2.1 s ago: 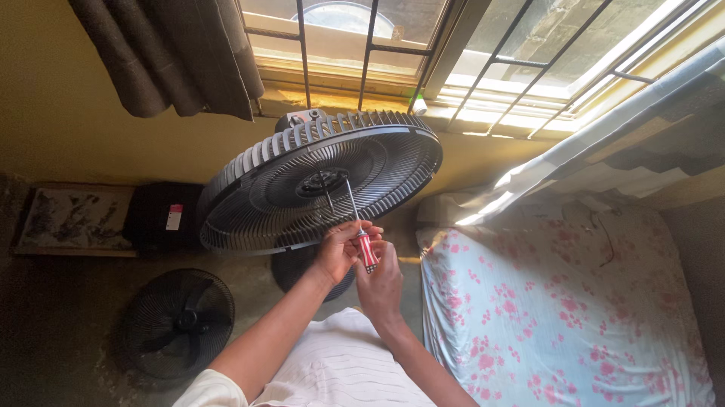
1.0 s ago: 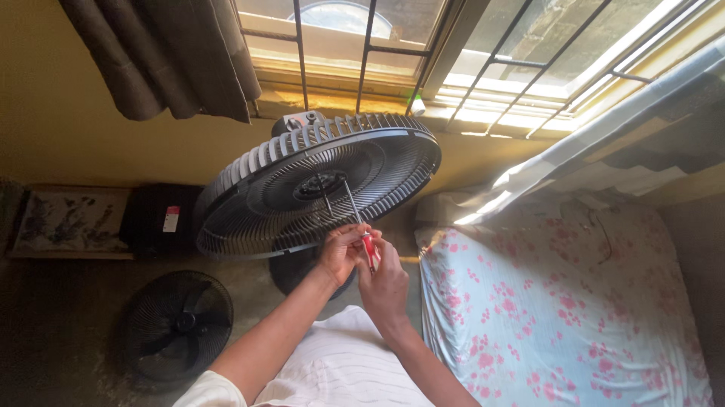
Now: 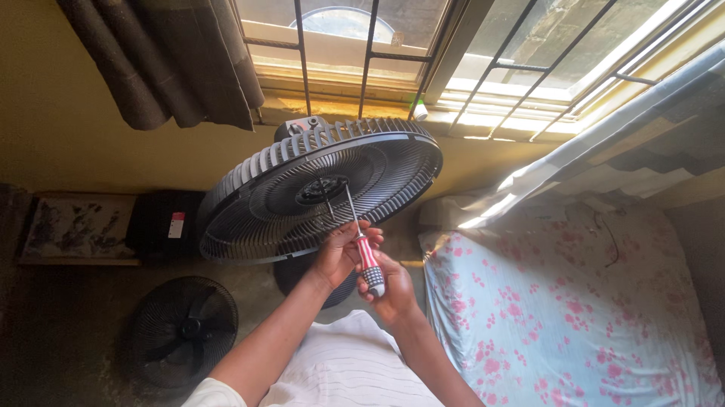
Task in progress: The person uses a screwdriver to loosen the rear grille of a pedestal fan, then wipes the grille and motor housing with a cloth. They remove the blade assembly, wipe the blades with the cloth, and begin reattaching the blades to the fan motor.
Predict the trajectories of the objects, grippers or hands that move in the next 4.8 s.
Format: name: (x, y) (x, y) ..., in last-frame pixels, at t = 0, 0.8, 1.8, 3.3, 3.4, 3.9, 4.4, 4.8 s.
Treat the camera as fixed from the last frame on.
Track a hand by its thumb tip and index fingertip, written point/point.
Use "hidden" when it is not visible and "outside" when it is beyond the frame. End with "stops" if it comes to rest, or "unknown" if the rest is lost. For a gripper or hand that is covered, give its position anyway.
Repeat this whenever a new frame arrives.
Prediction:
left hand: (351, 229)/(362, 230) (356, 231)/(365, 231) (364, 222)/(367, 226) (336, 213)/(338, 201) (333, 212)/(336, 200) (338, 219)/(344, 212) stops
right hand: (376, 251)/(363, 252) (377, 254)/(366, 253) (372, 258)/(372, 258) (376, 253)/(368, 244) (383, 247)/(367, 244) (368, 258)/(379, 239) (371, 248)/(361, 245) (377, 250)/(365, 245)

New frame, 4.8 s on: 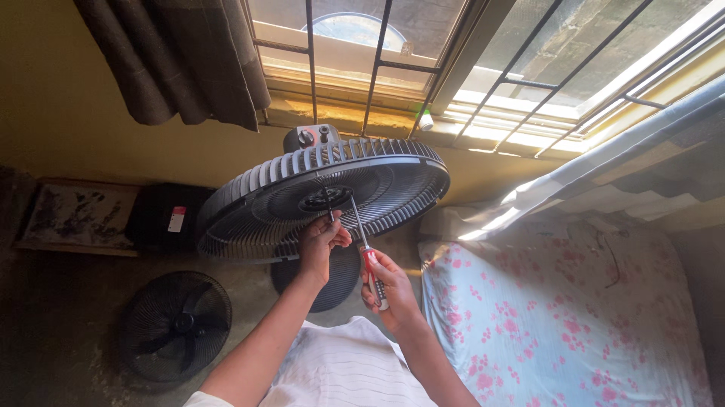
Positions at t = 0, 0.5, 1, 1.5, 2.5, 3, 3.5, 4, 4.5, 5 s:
screwdriver with red-and-white striped handle: (366, 246) (367, 269) (334, 298) (298, 350) (307, 339) (339, 295) (305, 272) (328, 299) (342, 294) (348, 296)
left hand: (337, 221)/(341, 214) (341, 236)/(350, 227) (349, 284)/(360, 309) (315, 328)/(314, 355) (325, 322)/(328, 333) (357, 299)/(360, 286) (331, 265)/(334, 271) (277, 242)/(288, 238) (283, 232)/(288, 231) (298, 234)/(305, 233)
right hand: (374, 258)/(363, 252) (370, 290)/(376, 276) (424, 263)/(420, 268) (466, 133)/(467, 132) (470, 199)/(464, 205) (364, 296)/(353, 294) (326, 314)/(325, 286) (332, 327)/(328, 314) (343, 321)/(341, 309) (347, 323)/(345, 310)

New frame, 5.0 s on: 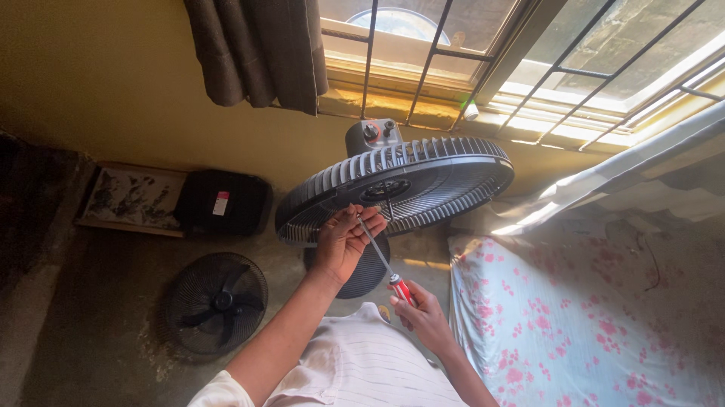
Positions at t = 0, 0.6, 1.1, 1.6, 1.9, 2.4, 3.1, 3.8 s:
screwdriver with red-and-white striped handle: (392, 275) (386, 278) (391, 271) (393, 273) (395, 269) (395, 261) (395, 258) (392, 251)
left hand: (352, 212)/(358, 212) (348, 219)/(349, 219) (369, 215)/(371, 216) (300, 222)/(259, 224) (290, 208)/(284, 191) (291, 209)/(289, 192) (293, 201)/(289, 185) (293, 203)/(290, 186)
right hand: (392, 300)/(389, 289) (394, 299)/(391, 296) (398, 286)/(389, 289) (400, 289)/(391, 286) (400, 286)/(390, 282) (399, 278)/(390, 275) (398, 274)/(390, 271) (393, 265)/(396, 267)

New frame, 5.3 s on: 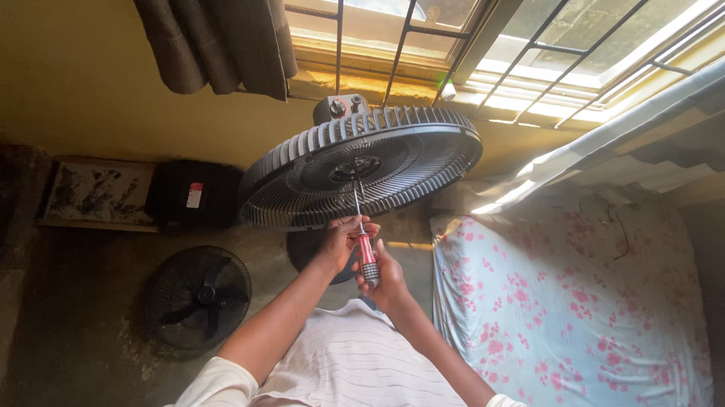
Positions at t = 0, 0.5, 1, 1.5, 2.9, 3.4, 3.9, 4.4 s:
left hand: (359, 217)/(367, 219) (352, 211)/(364, 215) (354, 219)/(368, 218) (358, 214)/(366, 215) (363, 210)/(364, 215) (368, 196)/(372, 204) (352, 214)/(362, 212) (359, 212)/(361, 218)
right hand: (379, 245)/(364, 258) (368, 241)/(368, 248) (368, 240)/(360, 245) (368, 242)/(355, 248) (361, 247)/(375, 237) (362, 243)/(373, 223) (373, 239)/(359, 239) (367, 242)/(367, 237)

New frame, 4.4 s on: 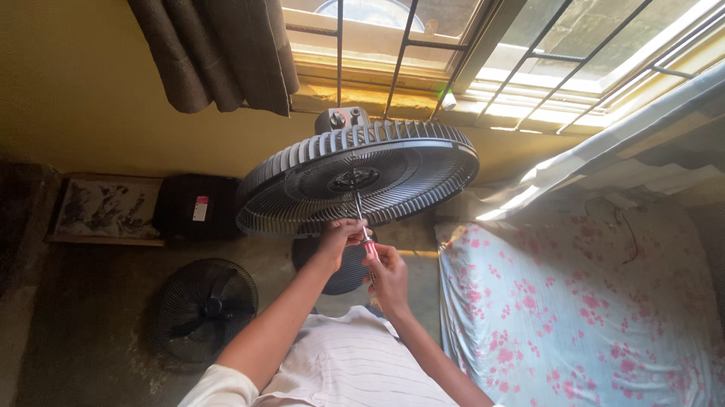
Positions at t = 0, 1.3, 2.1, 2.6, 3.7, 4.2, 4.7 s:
screwdriver with red-and-white striped handle: (366, 237) (367, 238) (365, 244) (371, 265) (334, 325) (342, 307) (353, 277)
left hand: (364, 223)/(365, 229) (358, 222)/(371, 221) (359, 227)/(367, 224) (356, 229)/(361, 223) (340, 317)/(347, 325) (351, 290)/(355, 305) (368, 266)/(374, 275)
right hand: (372, 252)/(371, 248) (380, 251)/(369, 249) (371, 252)/(363, 255) (371, 283)/(368, 277) (488, 106)/(489, 112) (487, 129)/(490, 135) (400, 271)/(401, 268)

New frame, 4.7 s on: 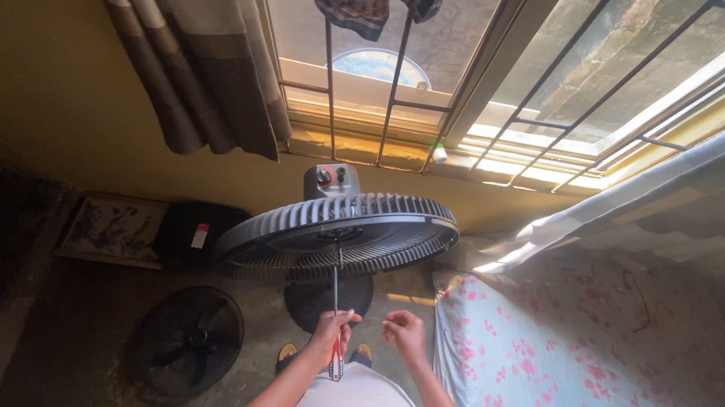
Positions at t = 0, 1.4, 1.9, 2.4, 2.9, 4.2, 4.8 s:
screwdriver with red-and-white striped handle: (335, 322) (302, 308) (340, 325) (359, 329) (353, 329) (338, 292) (334, 285)
left hand: (351, 311)/(357, 322) (319, 297)/(321, 310) (301, 258)/(305, 257) (312, 249)/(321, 251) (314, 255)/(323, 257) (323, 231)/(334, 228) (320, 225)/(331, 223)
right hand: (385, 320)/(386, 317) (313, 347)/(310, 314) (350, 346)/(342, 332) (366, 352)/(360, 338) (364, 350)/(353, 339) (344, 310)/(334, 309) (340, 301)/(329, 301)

